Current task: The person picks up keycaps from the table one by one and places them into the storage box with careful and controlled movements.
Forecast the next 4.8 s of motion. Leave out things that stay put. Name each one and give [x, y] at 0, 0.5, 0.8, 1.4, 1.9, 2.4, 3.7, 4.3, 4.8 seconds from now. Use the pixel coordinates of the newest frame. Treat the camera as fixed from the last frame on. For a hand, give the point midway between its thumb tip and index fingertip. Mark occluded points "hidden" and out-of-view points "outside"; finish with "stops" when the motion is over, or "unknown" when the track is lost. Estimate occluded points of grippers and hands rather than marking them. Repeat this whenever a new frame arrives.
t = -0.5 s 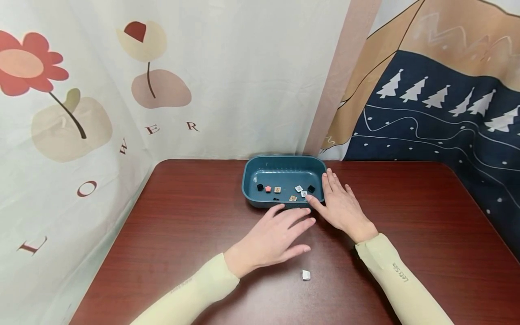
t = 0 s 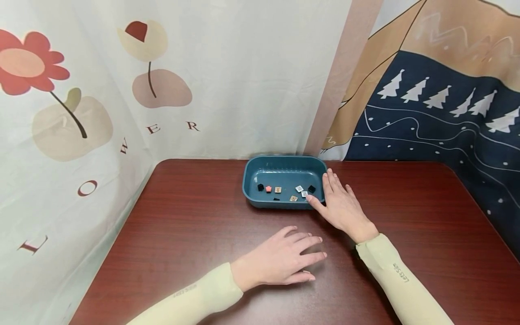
left hand: [314, 269] [314, 287] [309, 288] [300, 285] [296, 279] [290, 257] [280, 192] [285, 188] [288, 188]

